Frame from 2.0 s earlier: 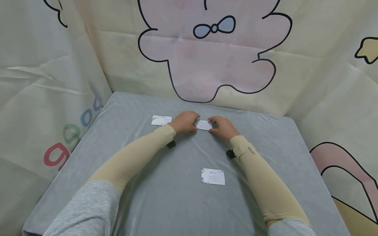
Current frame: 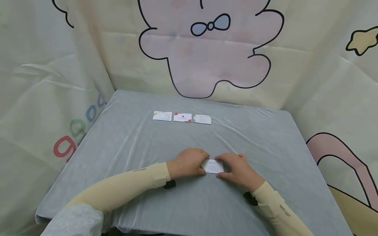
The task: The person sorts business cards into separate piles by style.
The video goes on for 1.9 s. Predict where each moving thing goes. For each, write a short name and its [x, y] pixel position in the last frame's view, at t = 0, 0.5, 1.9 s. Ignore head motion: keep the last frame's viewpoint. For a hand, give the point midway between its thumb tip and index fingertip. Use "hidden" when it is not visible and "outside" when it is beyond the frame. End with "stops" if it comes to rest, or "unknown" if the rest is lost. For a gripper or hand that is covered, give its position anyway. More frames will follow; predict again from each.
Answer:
white business card with green leaf border: [213, 166] [211, 163] [203, 119]
left hand: [209, 166] [207, 162] [201, 117]
right hand: [220, 169] [218, 164] [209, 118]

